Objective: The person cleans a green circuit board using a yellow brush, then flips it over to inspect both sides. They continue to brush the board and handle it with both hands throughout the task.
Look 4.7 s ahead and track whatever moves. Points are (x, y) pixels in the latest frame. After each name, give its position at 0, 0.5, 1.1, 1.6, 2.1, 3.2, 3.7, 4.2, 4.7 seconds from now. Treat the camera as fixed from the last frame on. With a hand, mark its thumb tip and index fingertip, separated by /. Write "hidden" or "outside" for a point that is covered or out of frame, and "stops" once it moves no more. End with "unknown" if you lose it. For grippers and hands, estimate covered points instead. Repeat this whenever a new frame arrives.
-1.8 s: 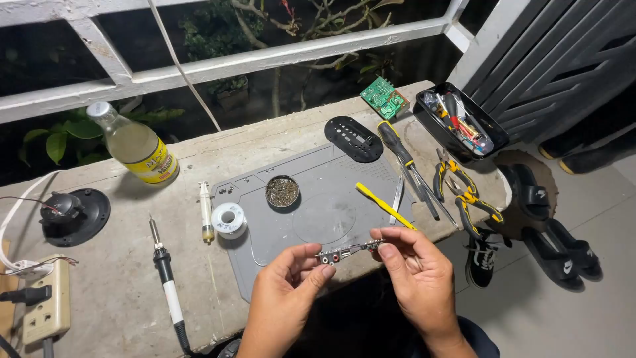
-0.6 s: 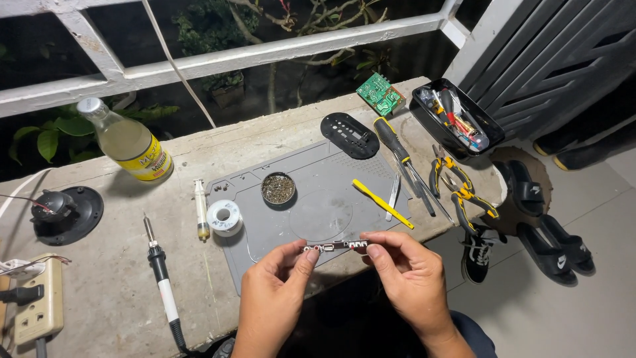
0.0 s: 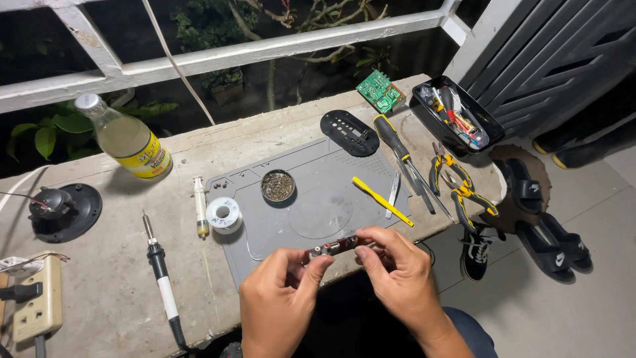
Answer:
long narrow green circuit board: (332, 248) (338, 251) (312, 235) (314, 236) (316, 236) (270, 214) (301, 240) (285, 250) hidden
small round tin: (278, 187) (278, 187) (278, 187) (278, 187) (278, 187) (278, 187) (278, 187) (277, 186) (286, 234)
left hand: (328, 260)/(309, 264) (335, 267)/(314, 278) (303, 249)/(280, 235) (306, 249)/(284, 235) (305, 249)/(285, 234) (254, 233)/(234, 218) (292, 258)/(278, 227) (283, 247)/(269, 226) (261, 217)/(284, 199)
right hand: (359, 251)/(357, 236) (357, 253)/(365, 238) (463, 230)/(422, 242) (443, 232)/(431, 251) (423, 269)/(429, 252) (348, 257)/(343, 235) (370, 216)/(372, 198) (279, 208)/(270, 157) (285, 262)/(273, 205)

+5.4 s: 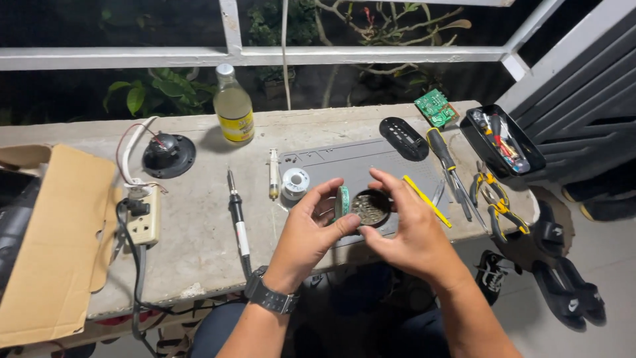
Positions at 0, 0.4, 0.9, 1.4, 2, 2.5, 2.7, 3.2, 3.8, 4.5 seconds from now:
long narrow green circuit board: hidden (356, 225) (356, 225) (356, 225) (356, 225) (356, 225) (356, 225) (356, 225) (326, 175) (309, 172)
yellow brush: (428, 202) (428, 202) (428, 202) (428, 202) (428, 202) (428, 202) (428, 202) (417, 194) (382, 207) (371, 187)
small round tin: (371, 208) (364, 211) (359, 215) (195, 199) (187, 207) stops
round green tin lid: (343, 204) (353, 210) (350, 214) (194, 196) (186, 204) stops
left hand: (358, 217)/(339, 180) (366, 232)/(349, 191) (366, 236)/(352, 197) (187, 216)/(185, 180) (67, 227)/(69, 199) (144, 209)/(131, 192) (146, 217)/(145, 193) (338, 213)/(332, 216) (322, 203)/(299, 178) (310, 191)/(291, 183)
right hand: (366, 231)/(372, 168) (353, 237)/(367, 175) (350, 244)/(358, 190) (373, 221)/(373, 191) (338, 250)/(331, 242) (328, 256)/(323, 255) (357, 243)/(353, 242) (424, 205)/(423, 196) (393, 216)/(394, 213) (380, 199)/(379, 199)

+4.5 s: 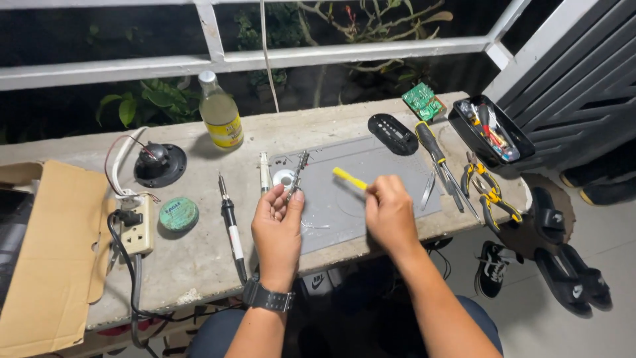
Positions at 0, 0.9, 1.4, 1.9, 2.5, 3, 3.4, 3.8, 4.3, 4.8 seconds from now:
long narrow green circuit board: (297, 174) (300, 178) (303, 180) (306, 180) (311, 182) (313, 183) stops
yellow brush: (362, 185) (356, 178) (381, 174) (358, 183) (353, 172) (378, 164) (362, 189) (374, 184) (395, 142) (387, 176)
left hand: (300, 193)/(282, 186) (303, 196)/(282, 188) (305, 197)/(285, 188) (308, 198)/(288, 189) (314, 200)/(294, 191) (315, 201)/(294, 191) (318, 201)/(297, 191) stops
right hand: (371, 196)/(371, 196) (365, 191)/(361, 189) (394, 184)/(386, 182) (370, 191)/(367, 187) (364, 178)/(359, 178) (390, 170)/(385, 171) (375, 195)/(375, 192) (389, 187)/(385, 183) (402, 147)/(400, 143) (400, 180)/(396, 178)

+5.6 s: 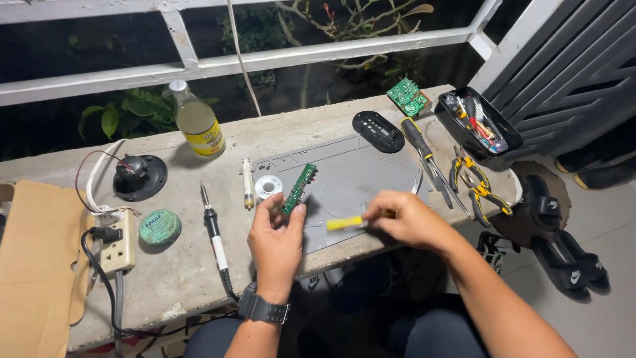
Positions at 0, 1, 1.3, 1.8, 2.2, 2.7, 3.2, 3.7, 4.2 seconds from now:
long narrow green circuit board: (299, 189) (300, 188) (301, 189) (302, 189) (297, 189) (304, 191) (314, 192) stops
yellow brush: (358, 221) (354, 205) (375, 202) (374, 228) (354, 236) (347, 249) (385, 229) (428, 184) (387, 201)
right hand: (376, 225)/(367, 220) (364, 213)/(356, 208) (386, 205)/(378, 202) (389, 231)/(380, 227) (365, 238)/(356, 235) (363, 249)/(351, 245) (394, 230)/(387, 226) (439, 190)/(434, 187) (399, 204)/(391, 200)

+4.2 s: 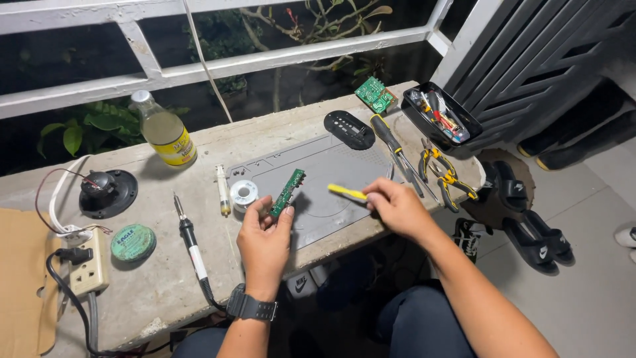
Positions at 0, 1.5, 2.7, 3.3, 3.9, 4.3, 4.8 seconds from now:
yellow brush: (360, 196) (397, 195) (325, 220) (352, 147) (326, 135) (352, 146) (352, 142)
right hand: (372, 198)/(363, 194) (410, 201)/(404, 195) (335, 220)/(331, 221) (360, 150)/(356, 145) (333, 136)/(331, 131) (358, 149)/(357, 145) (360, 145)/(360, 147)

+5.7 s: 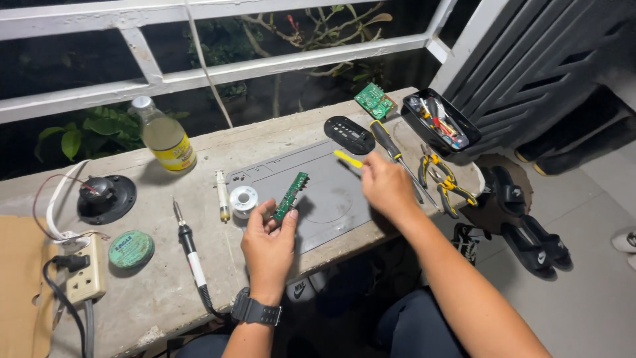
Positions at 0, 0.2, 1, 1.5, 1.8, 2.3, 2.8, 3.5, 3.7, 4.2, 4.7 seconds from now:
long narrow green circuit board: (290, 196) (291, 198) (296, 198) (296, 200) (297, 201) (298, 201) (344, 209) (365, 251) (370, 262) (363, 262) (357, 251)
yellow brush: (359, 164) (385, 167) (402, 164) (399, 170) (398, 158) (396, 162) (398, 173) (372, 203) (401, 191) (375, 210) (377, 226)
left hand: (292, 213)/(271, 204) (292, 216)/(276, 204) (297, 216)/(280, 205) (297, 217)/(281, 205) (298, 219)/(281, 206) (298, 220)/(281, 206) (330, 232)/(328, 212) (364, 286)/(369, 274) (350, 280)/(360, 267) (345, 279)/(355, 264) (337, 271)/(347, 254)
right hand: (366, 170)/(366, 169) (396, 169)/(394, 173) (411, 169)/(410, 170) (408, 174)/(406, 175) (408, 163)/(405, 164) (407, 167)/(403, 168) (407, 178)/(405, 176) (385, 211)/(376, 202) (413, 198)/(409, 196) (387, 214)/(384, 214) (388, 230)/(384, 233)

